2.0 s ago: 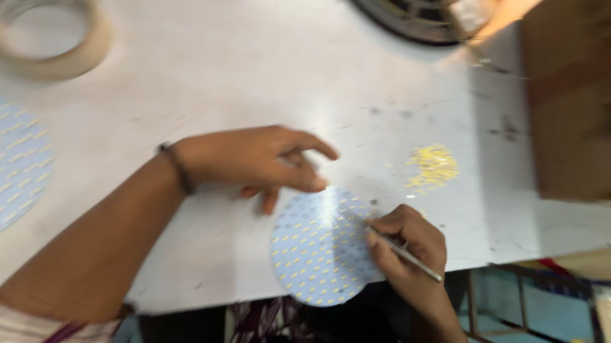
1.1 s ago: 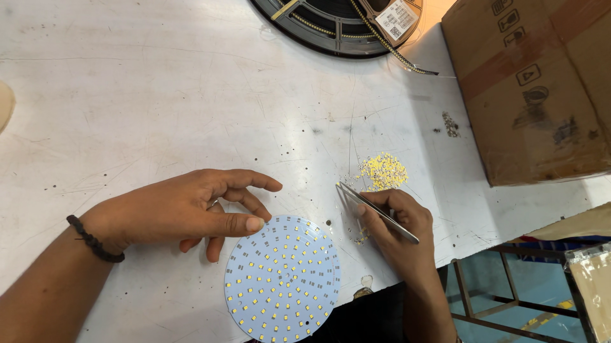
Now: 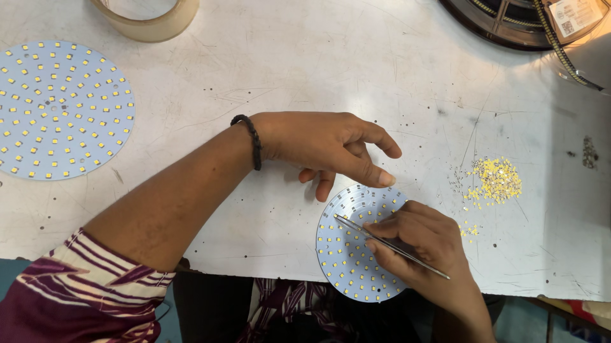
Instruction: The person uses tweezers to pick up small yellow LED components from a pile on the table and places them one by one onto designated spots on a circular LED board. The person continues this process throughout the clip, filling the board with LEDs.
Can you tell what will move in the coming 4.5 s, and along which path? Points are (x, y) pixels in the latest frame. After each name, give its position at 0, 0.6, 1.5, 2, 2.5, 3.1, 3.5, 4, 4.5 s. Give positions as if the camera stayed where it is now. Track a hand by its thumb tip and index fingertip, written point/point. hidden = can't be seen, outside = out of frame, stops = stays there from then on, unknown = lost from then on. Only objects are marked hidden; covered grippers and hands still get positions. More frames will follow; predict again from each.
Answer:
metal tweezers: (392, 247) (534, 268) (510, 265) (507, 262) (507, 262) (513, 263) (521, 272) (514, 269) (519, 268)
left hand: (388, 181)/(387, 151) (397, 179)/(394, 155) (383, 182)/(382, 160) (388, 188)/(380, 161) (389, 191)/(382, 162) (405, 187)/(392, 159) (393, 191)/(380, 159) (378, 193)/(372, 162) (402, 177)/(400, 153)
right hand: (367, 244)/(373, 228) (514, 246)/(514, 247) (488, 253)/(491, 249) (483, 253)/(489, 245) (483, 255)/(489, 247) (491, 252)/(493, 249) (499, 256)/(500, 255) (492, 256)/(495, 254) (500, 254)/(498, 247)

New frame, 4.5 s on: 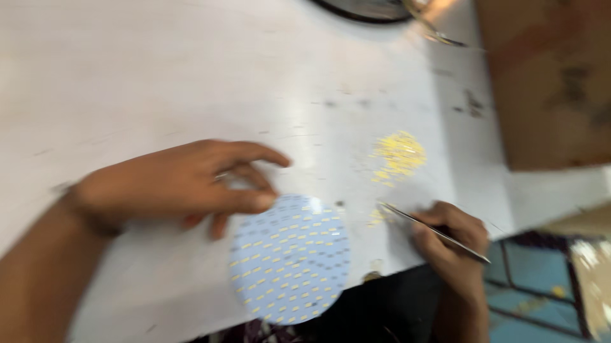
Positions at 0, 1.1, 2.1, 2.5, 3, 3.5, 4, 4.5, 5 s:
metal tweezers: (436, 232) (367, 241) (437, 74) (438, 47) (456, 209) (495, 272) (495, 279) (413, 208) (462, 220)
partly filled round blue LED board: (290, 259) (290, 259) (290, 259) (290, 259) (290, 259) (355, 238) (310, 249) (292, 247) (292, 247)
left hand: (272, 202)/(287, 161) (260, 200)/(278, 150) (173, 105)/(144, 66) (190, 84)/(149, 41) (233, 113)/(219, 123) (304, 163)/(284, 156) (280, 192)/(264, 142) (265, 197)/(253, 153) (252, 192)/(242, 154)
right hand: (418, 224)/(416, 217) (336, 231)/(341, 220) (423, 63)/(423, 67) (425, 36)/(426, 25) (458, 200)/(437, 190) (508, 268)/(485, 256) (483, 274)/(472, 252) (404, 212)/(381, 208) (446, 205)/(420, 196)

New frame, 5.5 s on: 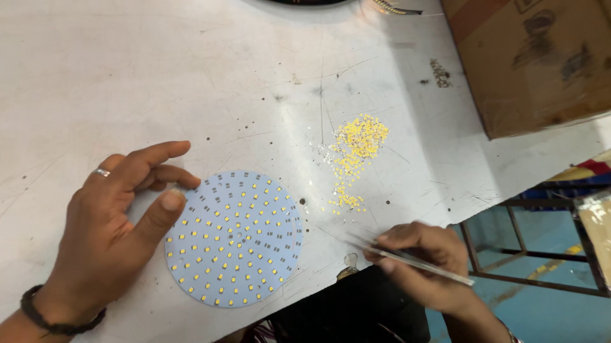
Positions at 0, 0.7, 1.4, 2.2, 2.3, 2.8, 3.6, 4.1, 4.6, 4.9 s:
metal tweezers: (409, 260) (397, 250) (384, 249) (351, 284) (349, 284) (383, 239) (375, 243) (360, 294) (352, 292) (379, 237)
left hand: (187, 195)/(179, 148) (191, 219)/(190, 159) (193, 221)/(191, 164) (201, 225)/(198, 158) (200, 223)/(198, 158) (195, 222)/(191, 158) stops
right hand: (384, 259)/(384, 245) (371, 240)/(375, 232) (359, 243)/(366, 227) (326, 276)/(334, 266) (323, 276)/(329, 264) (359, 231)/(362, 221) (349, 239)/(355, 224) (333, 283)/(338, 271) (328, 285)/(334, 271) (356, 225)/(361, 214)

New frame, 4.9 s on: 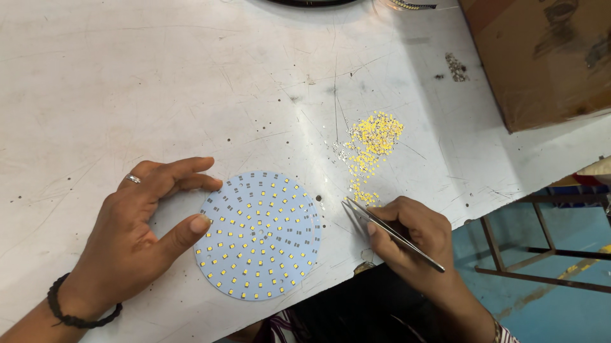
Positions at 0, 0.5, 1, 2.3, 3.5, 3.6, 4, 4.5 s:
metal tweezers: (394, 235) (396, 234) (383, 269) (409, 239) (410, 227) (409, 228) (410, 230) (379, 250)
right hand: (371, 223)/(376, 212) (371, 222)/(376, 211) (357, 266)/(360, 256) (386, 234)/(387, 223) (387, 222)/(389, 210) (383, 225)/(386, 211) (384, 225)/(389, 214) (354, 255)/(355, 244)

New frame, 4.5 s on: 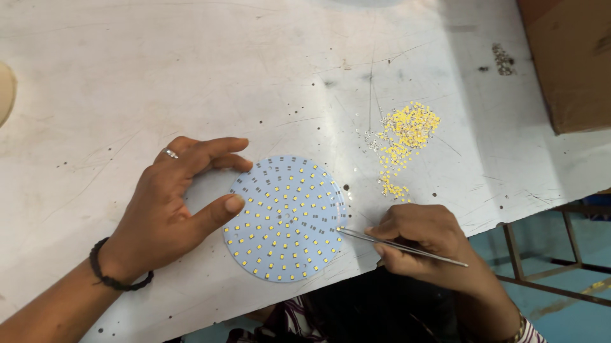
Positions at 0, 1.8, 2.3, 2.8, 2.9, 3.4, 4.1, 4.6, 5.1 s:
metal tweezers: (403, 248) (438, 197) (437, 194) (485, 243) (471, 255) (472, 234) (469, 235) (381, 268) (455, 219)
partly filled round blue LED board: (284, 219) (284, 219) (284, 219) (284, 219) (284, 219) (284, 219) (297, 221) (298, 221) (302, 228)
right hand: (376, 249)/(378, 239) (429, 196)/(423, 188) (423, 194)/(417, 187) (461, 232)/(465, 230) (445, 245)/(452, 237) (447, 227)/(453, 217) (440, 227)/(444, 220) (353, 258)/(360, 245) (434, 203)/(441, 197)

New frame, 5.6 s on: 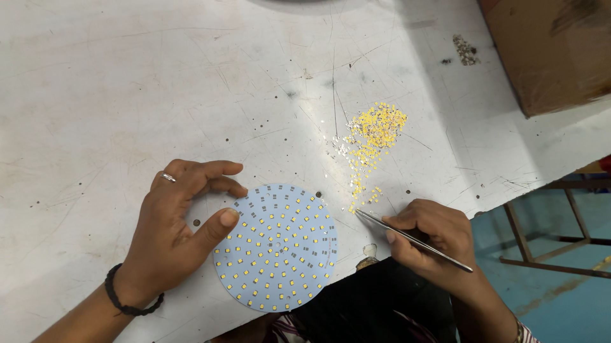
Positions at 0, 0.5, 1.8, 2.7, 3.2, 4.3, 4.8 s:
metal tweezers: (414, 240) (409, 243) (347, 292) (406, 243) (384, 282) (409, 244) (405, 242)
right hand: (387, 234)/(392, 222) (381, 238)/(384, 227) (321, 277)/(330, 268) (378, 233)/(386, 221) (357, 264)/(364, 258) (382, 233)/(392, 223) (379, 235)/(386, 224)

